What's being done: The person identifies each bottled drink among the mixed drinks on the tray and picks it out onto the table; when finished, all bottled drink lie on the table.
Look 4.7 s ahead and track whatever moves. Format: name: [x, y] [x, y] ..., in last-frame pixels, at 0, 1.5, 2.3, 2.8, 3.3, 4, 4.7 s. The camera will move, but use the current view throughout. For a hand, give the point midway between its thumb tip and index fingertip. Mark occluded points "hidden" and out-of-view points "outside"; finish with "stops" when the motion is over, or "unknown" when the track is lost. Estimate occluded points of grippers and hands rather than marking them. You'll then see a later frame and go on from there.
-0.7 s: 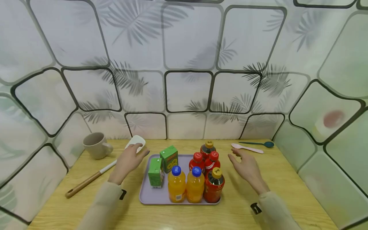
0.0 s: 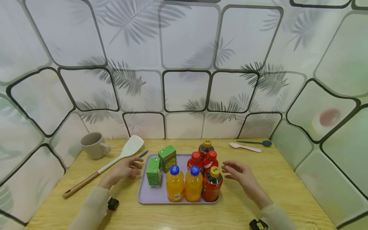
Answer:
dark red bottle with yellow cap: [212, 185] [212, 185] [228, 175] [241, 167] [251, 163] [261, 158] [270, 157]
right hand: [224, 164] [210, 178] [227, 167] [242, 158] [252, 154] [262, 149] [271, 149]

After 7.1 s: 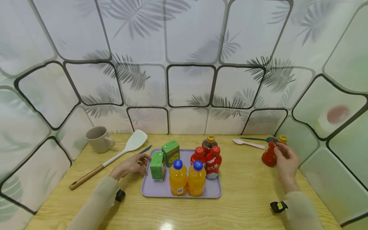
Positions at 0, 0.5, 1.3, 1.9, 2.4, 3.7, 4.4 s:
red and white bottle with red cap: [213, 163] [213, 163] [213, 163] [213, 163] [214, 163] [241, 160] [260, 161]
right hand: [275, 145] [246, 152] [221, 159] [213, 158] [211, 158] [242, 153] [263, 154]

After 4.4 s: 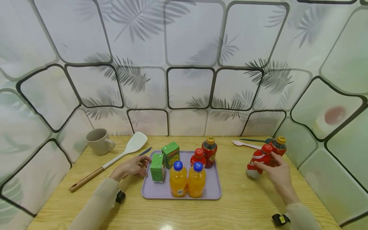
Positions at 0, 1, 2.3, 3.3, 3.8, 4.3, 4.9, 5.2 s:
red and white bottle with red cap: [259, 162] [280, 165] [285, 163] stops
right hand: [263, 155] [284, 158] [289, 157] [290, 157] [286, 158] [262, 157] [240, 159] [230, 162]

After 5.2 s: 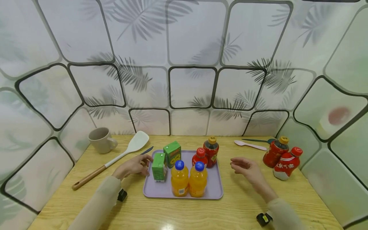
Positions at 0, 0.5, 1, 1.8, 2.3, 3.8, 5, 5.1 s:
orange juice bottle with blue cap: [198, 180] [198, 180] [198, 180] [198, 180] [208, 179] [244, 160] [259, 152] [259, 152]
right hand: [231, 162] [216, 167] [205, 171] [197, 173] [206, 169] [247, 150] [261, 143] [262, 142]

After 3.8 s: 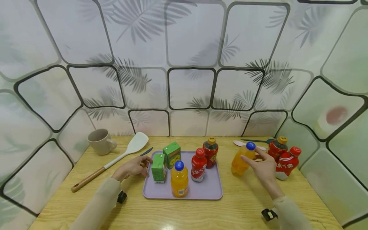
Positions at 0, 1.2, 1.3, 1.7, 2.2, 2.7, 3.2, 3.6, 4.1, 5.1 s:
orange juice bottle with blue cap: [243, 160] [259, 152] [259, 152] [259, 151] [261, 151] stops
right hand: [246, 150] [260, 143] [261, 142] [261, 142] [262, 142] [263, 141] [267, 142] [257, 143] [236, 147] [215, 147]

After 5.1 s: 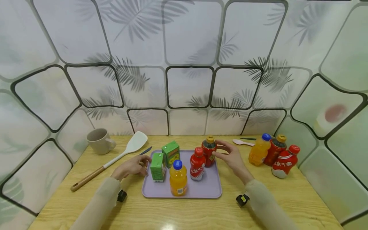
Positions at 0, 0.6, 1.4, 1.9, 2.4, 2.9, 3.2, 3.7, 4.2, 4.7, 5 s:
dark red bottle with yellow cap: [209, 151] [209, 152] [211, 152] [220, 153] [229, 155] [238, 157] [243, 158] [251, 161] [260, 162] [265, 163] [267, 163]
right hand: [214, 146] [208, 145] [212, 145] [221, 146] [231, 147] [242, 149] [248, 150] [256, 152] [264, 153] [269, 155] [272, 155]

